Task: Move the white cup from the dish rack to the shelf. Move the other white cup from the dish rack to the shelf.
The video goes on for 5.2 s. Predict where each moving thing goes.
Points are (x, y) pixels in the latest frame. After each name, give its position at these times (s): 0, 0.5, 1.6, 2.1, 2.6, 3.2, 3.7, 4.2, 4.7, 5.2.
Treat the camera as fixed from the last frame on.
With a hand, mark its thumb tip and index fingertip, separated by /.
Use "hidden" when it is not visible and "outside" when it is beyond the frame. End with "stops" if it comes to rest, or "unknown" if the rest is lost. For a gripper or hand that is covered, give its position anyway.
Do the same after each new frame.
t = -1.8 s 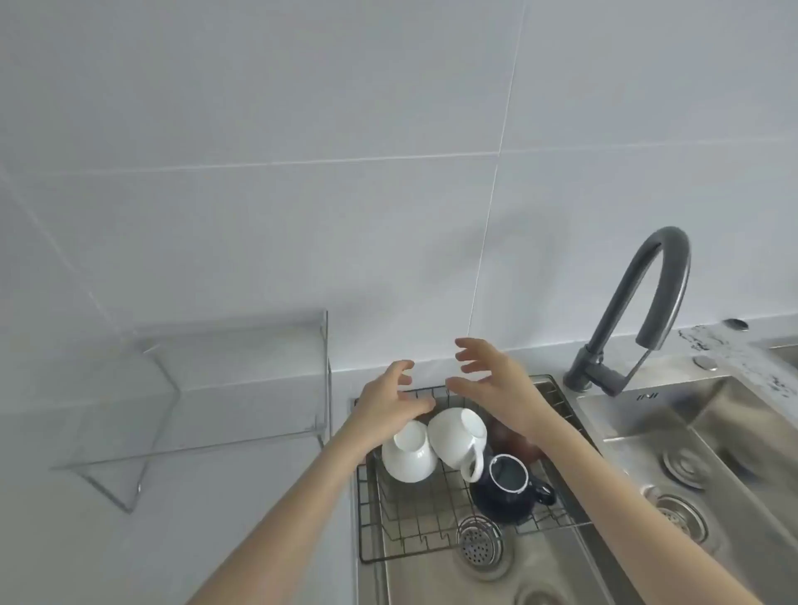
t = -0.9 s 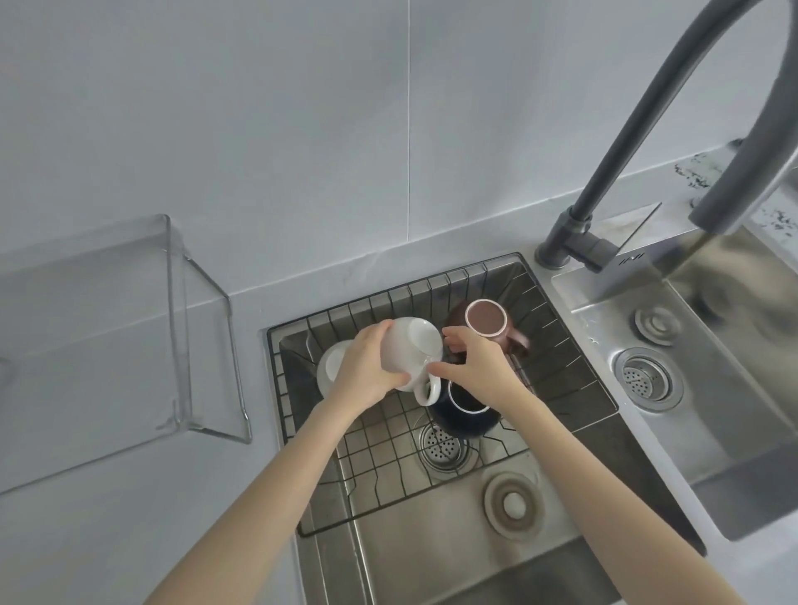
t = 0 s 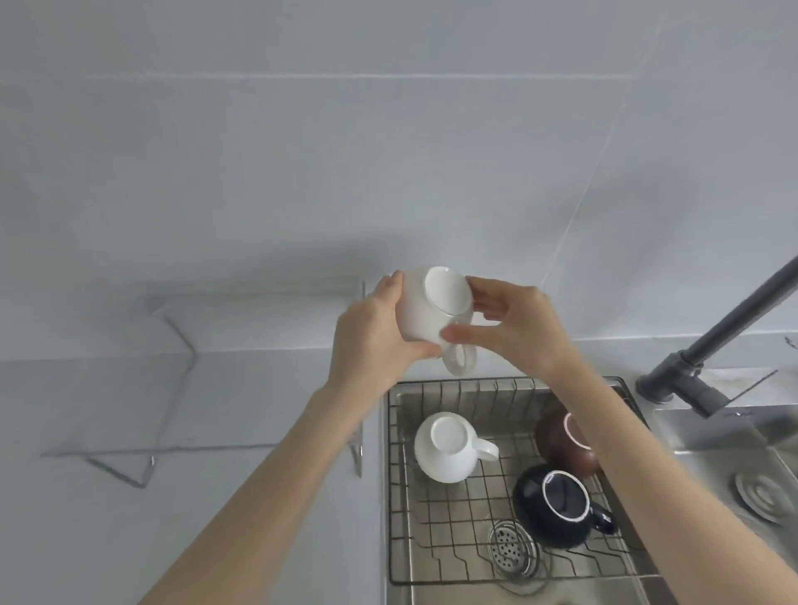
white cup: (435, 308) (189, 306) (169, 310) stops
white cup: (448, 448) (448, 448) (448, 448) (448, 448) (446, 441) (457, 439) (378, 336) (124, 383) (124, 394) (135, 389)
left hand: (450, 346)/(403, 263) (204, 342)/(173, 296) (168, 330)/(136, 294) (473, 436)/(464, 367) (473, 463)/(452, 433) (469, 450)/(438, 420) (390, 349)/(344, 316) (107, 396)/(77, 396) (97, 401)/(62, 415) (120, 391)/(78, 346)
right hand: (444, 340)/(448, 300) (188, 332)/(216, 301) (168, 295)/(194, 267) (480, 343)/(467, 333) (479, 416)/(469, 409) (479, 422)/(470, 433) (408, 313)/(437, 341) (126, 352)/(178, 373) (122, 364)/(166, 383) (181, 359)/(185, 343)

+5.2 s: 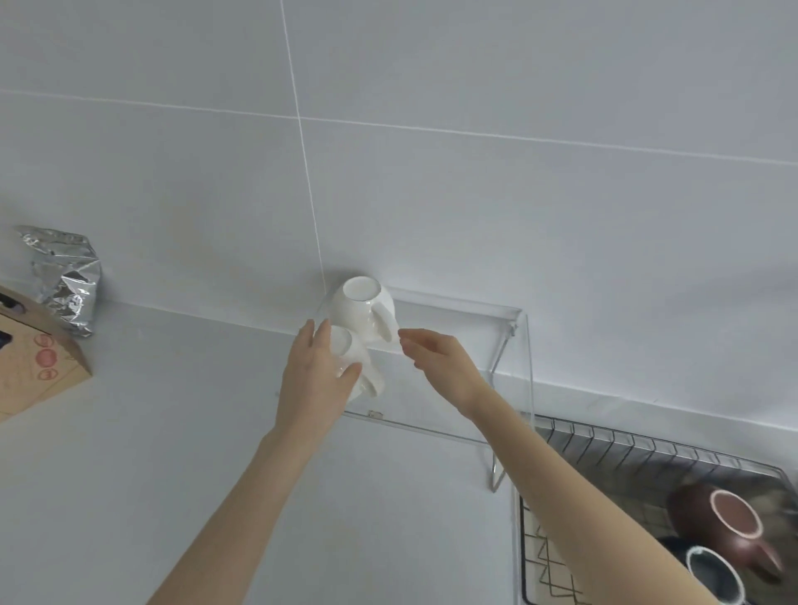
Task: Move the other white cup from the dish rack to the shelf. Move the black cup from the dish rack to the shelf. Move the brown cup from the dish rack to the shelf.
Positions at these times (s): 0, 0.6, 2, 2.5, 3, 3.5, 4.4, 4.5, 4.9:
black cup: (703, 574) (703, 574) (569, 350) (477, 327) (475, 332) stops
brown cup: (717, 523) (717, 523) (717, 523) (717, 523) (717, 523) (717, 523) (715, 522) (713, 523) (701, 498)
left hand: (356, 360)/(329, 318) (708, 558)/(671, 492) (610, 377)/(570, 325) (504, 332)/(474, 304) (502, 337)/(475, 312) (574, 345)/(538, 285) (723, 559)/(681, 482) (719, 561)/(677, 483) (716, 530)/(675, 462)
right hand: (403, 345)/(396, 333) outside/(792, 526) (634, 353)/(611, 337) (522, 316)/(506, 306) (520, 320)/(500, 311) (622, 333)/(609, 305) (758, 571)/(745, 517) (752, 571)/(748, 522) (741, 540)/(740, 521)

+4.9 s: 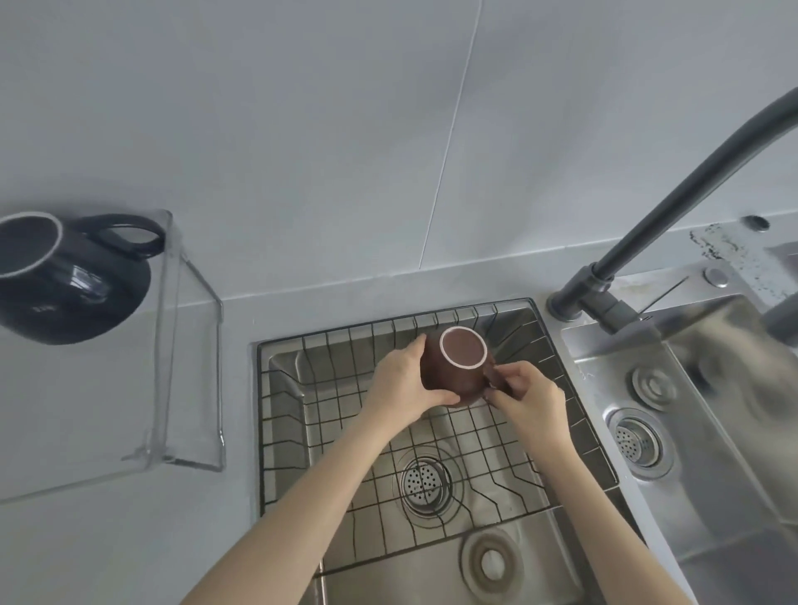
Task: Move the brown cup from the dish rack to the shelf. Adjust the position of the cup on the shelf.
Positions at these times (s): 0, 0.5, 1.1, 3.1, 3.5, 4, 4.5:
black cup: (69, 277) (69, 277) (69, 277) (69, 277) (65, 274) (39, 278) (39, 278)
brown cup: (456, 364) (181, 322) outside outside stops
left hand: (463, 399)/(432, 336) (220, 408)/(136, 274) outside outside outside outside outside
right hand: (489, 394)/(489, 374) (271, 359)/(258, 324) (34, 433)/outside (118, 199)/(121, 191) (125, 250)/(110, 234) outside outside

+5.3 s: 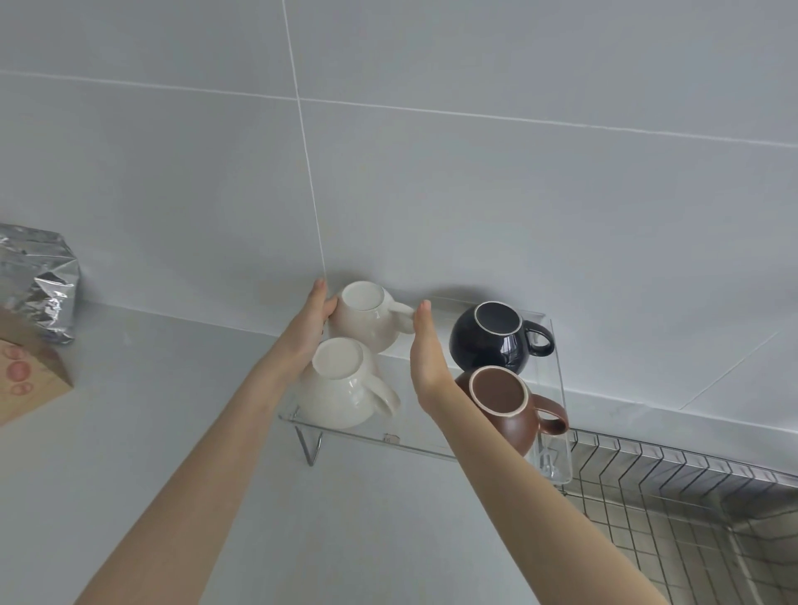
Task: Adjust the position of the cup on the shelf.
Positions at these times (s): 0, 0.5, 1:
left hand: (321, 280)/(343, 294) (266, 322)/(320, 336) (264, 342)/(309, 346)
right hand: (421, 301)/(419, 308) (420, 396)/(399, 385) (411, 378)/(386, 381)

